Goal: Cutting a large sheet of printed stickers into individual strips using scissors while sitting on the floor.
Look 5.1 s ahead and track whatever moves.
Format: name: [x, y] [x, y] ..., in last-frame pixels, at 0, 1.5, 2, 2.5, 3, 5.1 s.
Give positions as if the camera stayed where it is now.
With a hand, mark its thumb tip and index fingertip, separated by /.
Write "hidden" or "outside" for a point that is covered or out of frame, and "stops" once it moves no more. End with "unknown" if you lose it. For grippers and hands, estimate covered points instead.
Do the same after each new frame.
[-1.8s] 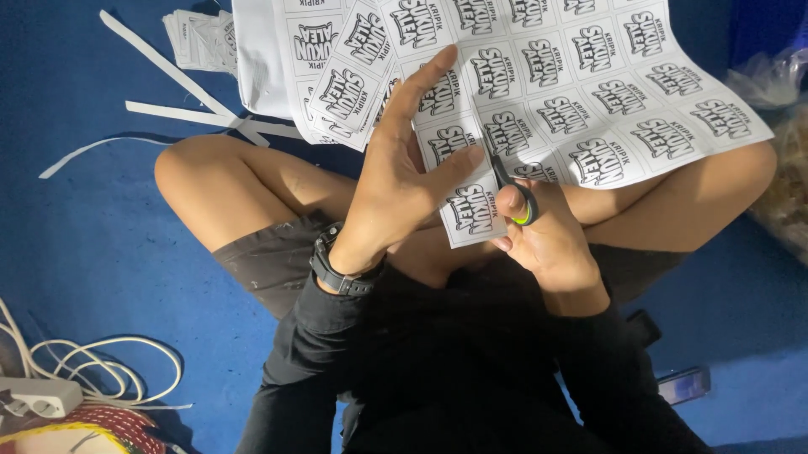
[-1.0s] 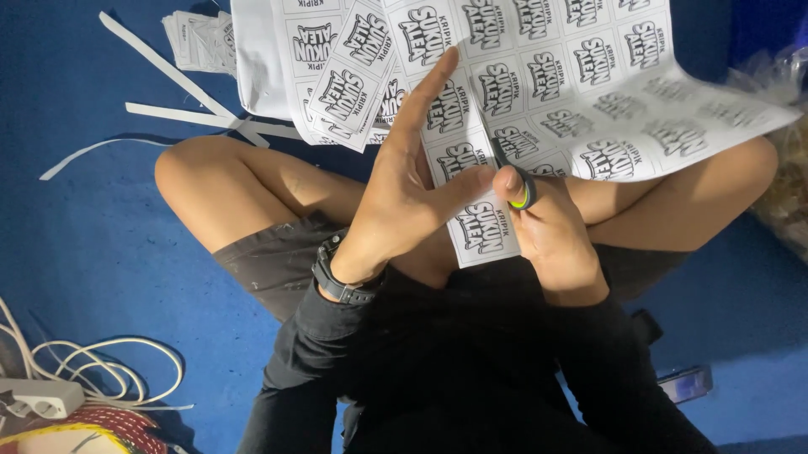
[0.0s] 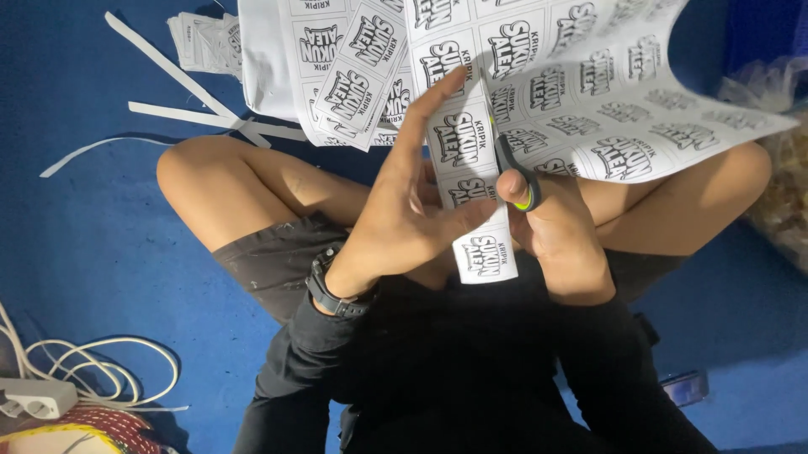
black and lime-green scissors: [505, 153] [509, 156] [508, 134] [505, 116] [504, 96] [473, 183]
large printed sticker sheet: [591, 82] [584, 135] [591, 141] [594, 134] [602, 121] [564, 49]
printed sticker strip: [465, 158] [462, 134] [463, 133] [462, 133] [464, 133] [423, 45]
left hand: [485, 211]/[459, 81] [499, 164]/[471, 46] [504, 176]/[480, 63] [494, 174]/[478, 62] [493, 179]/[479, 65] unknown
right hand: [511, 179]/[498, 148] [550, 200]/[566, 112] [517, 174]/[532, 97] [507, 150]/[491, 110] [505, 140]/[501, 78] [467, 218]/[455, 135]

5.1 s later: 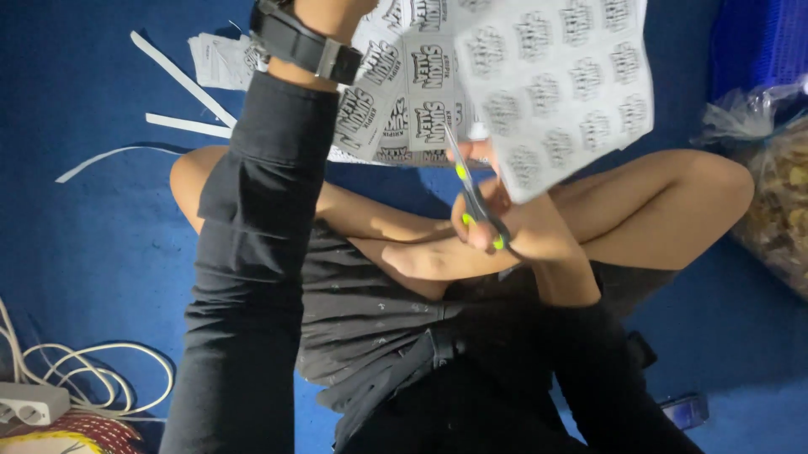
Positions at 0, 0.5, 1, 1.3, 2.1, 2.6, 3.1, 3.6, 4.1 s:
black and lime-green scissors: [475, 199] [514, 210] [497, 227] [490, 242] [493, 256] [491, 257] [491, 260] [492, 259] [495, 252]
large printed sticker sheet: [555, 82] [527, 76] [500, 98] [502, 102] [500, 126] [502, 135] stops
right hand: [469, 231]/[458, 155] [535, 230]/[491, 173] [515, 251]/[484, 202] [495, 275]/[475, 211] [500, 301]/[468, 268] [493, 295]/[463, 270] [492, 301]/[468, 280] [487, 297]/[480, 291] [491, 285]/[481, 283]

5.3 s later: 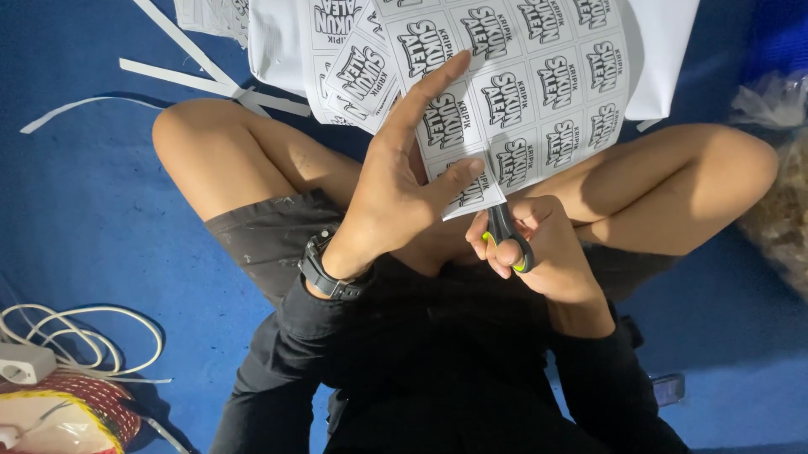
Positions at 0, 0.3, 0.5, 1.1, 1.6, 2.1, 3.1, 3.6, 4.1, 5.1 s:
black and lime-green scissors: [500, 218] [504, 218] [510, 222] [509, 202] [521, 220] [521, 212] [515, 195] [511, 190] [511, 182] [513, 201]
large printed sticker sheet: [524, 86] [529, 91] [542, 90] [555, 91] [553, 89] [557, 109] [575, 115] [573, 119] [587, 121] [596, 112]
left hand: [477, 173]/[464, 64] [481, 180]/[470, 72] [483, 185]/[472, 76] [486, 196]/[473, 84] [473, 166]/[455, 59] [476, 177]/[457, 52] [488, 190]/[462, 62] [491, 193]/[466, 65] [489, 204]/[468, 70] [486, 153]/[455, 41]
right hand: [488, 251]/[479, 241] [493, 246]/[487, 237] [498, 244]/[494, 219] [509, 230]/[484, 178] [499, 230]/[491, 180] [498, 229]/[501, 205] [511, 231]/[520, 226] [512, 227]/[501, 205] [509, 222]/[515, 233] [520, 235]/[507, 160]

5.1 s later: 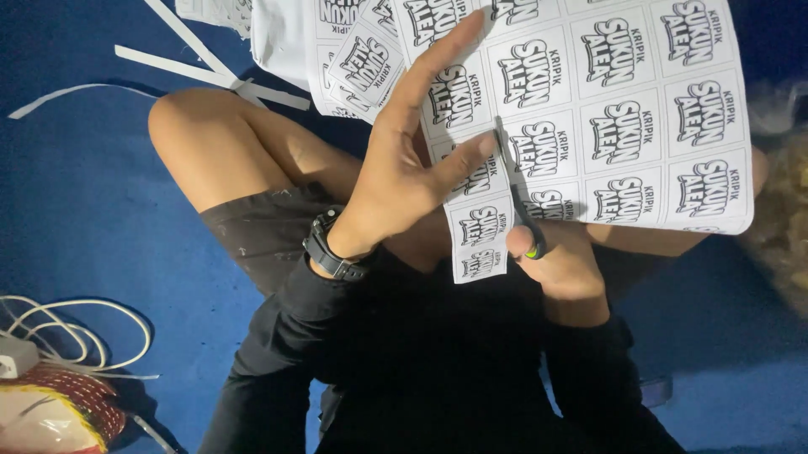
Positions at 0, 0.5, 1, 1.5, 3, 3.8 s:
black and lime-green scissors: [519, 199] [521, 193] [520, 182] [523, 175] [512, 188] [510, 179]
large printed sticker sheet: [612, 111] [604, 98] [603, 98] [618, 95] [543, 84] [561, 82]
printed sticker strip: [463, 145] [470, 158] [473, 139] [472, 143] [447, 110] [462, 111]
left hand: [496, 149]/[472, 33] [501, 174]/[485, 55] [506, 186]/[494, 65] [507, 201]/[487, 61] [469, 119]/[465, 60] [490, 147]/[482, 73]
right hand: [527, 234]/[513, 158] [524, 225]/[511, 151] [530, 217]/[529, 124] [519, 208]/[538, 132] [534, 242]/[503, 193] [517, 236]/[508, 199]

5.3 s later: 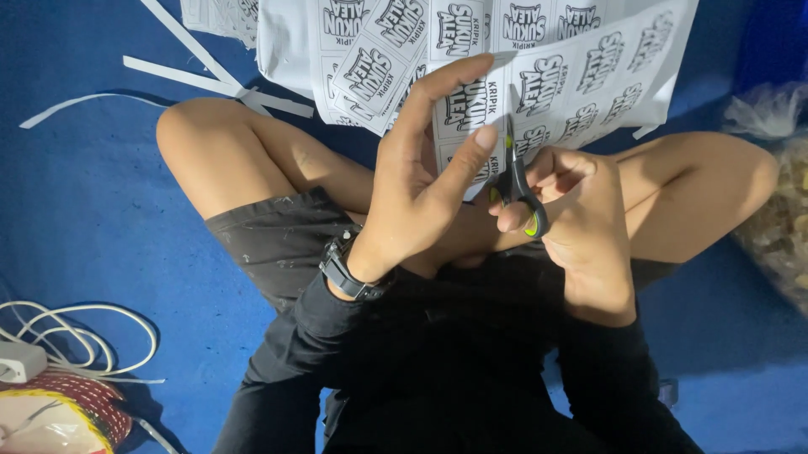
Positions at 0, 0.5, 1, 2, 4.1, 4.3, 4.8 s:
black and lime-green scissors: [515, 174] [518, 172] [520, 167] [524, 144] [563, 97] [568, 100] [563, 93]
large printed sticker sheet: [581, 88] [593, 80] [596, 85] [601, 82] [565, 120] [569, 123] [557, 135]
printed sticker strip: [470, 124] [474, 119] [477, 123] [475, 116] [462, 43] [480, 51] [480, 51]
left hand: [491, 140]/[483, 68] [500, 140]/[490, 62] [507, 144]/[499, 72] [508, 139]/[508, 63] outside outside [506, 230]/[477, 204]
right hand: [498, 224]/[537, 197] [508, 227]/[535, 196] [512, 222]/[547, 198] [531, 187]/[543, 176] [581, 104]/[545, 84] [583, 109]/[548, 84] [586, 90]/[539, 76]

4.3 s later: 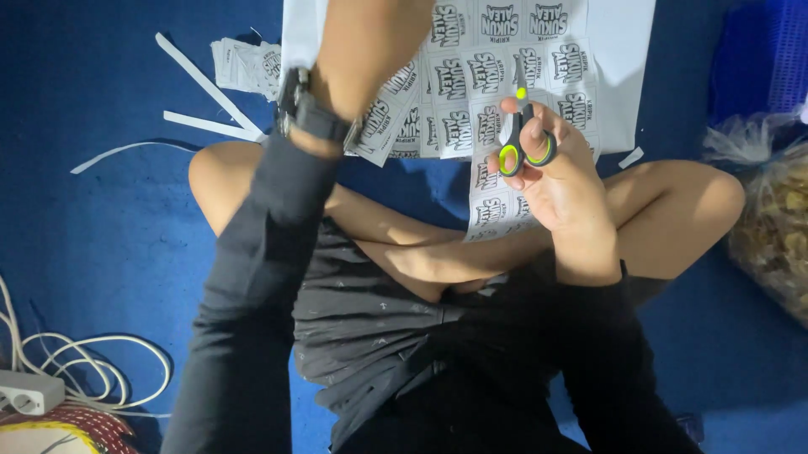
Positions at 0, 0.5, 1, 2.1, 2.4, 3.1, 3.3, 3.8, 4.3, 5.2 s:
black and lime-green scissors: [524, 117] [522, 113] [542, 118] [481, 216] [475, 215] [470, 216] [472, 217] [478, 223] [475, 219] [480, 229]
large printed sticker sheet: [528, 136] [520, 147] [527, 165] [474, 89] [459, 93] [462, 97] [463, 98] [464, 100] [463, 104] [464, 115]
left hand: [457, 24]/outside [485, 231]/[458, 210] [482, 209]/[490, 194] [452, 161]/[436, 80] [437, 168]/[424, 98] [442, 182]/[444, 114] [447, 182]/[448, 113] [449, 183]/[443, 97] [458, 187]/[443, 100] [457, 177]/[447, 103]
right hand: [534, 122]/[509, 108] [536, 108]/[503, 104] [569, 121]/[522, 119] [485, 246]/[452, 235] [474, 246]/[446, 235] [473, 245]/[447, 236] [472, 247]/[448, 236] [482, 258]/[473, 254] [475, 244]/[469, 248] [477, 258]/[468, 256]

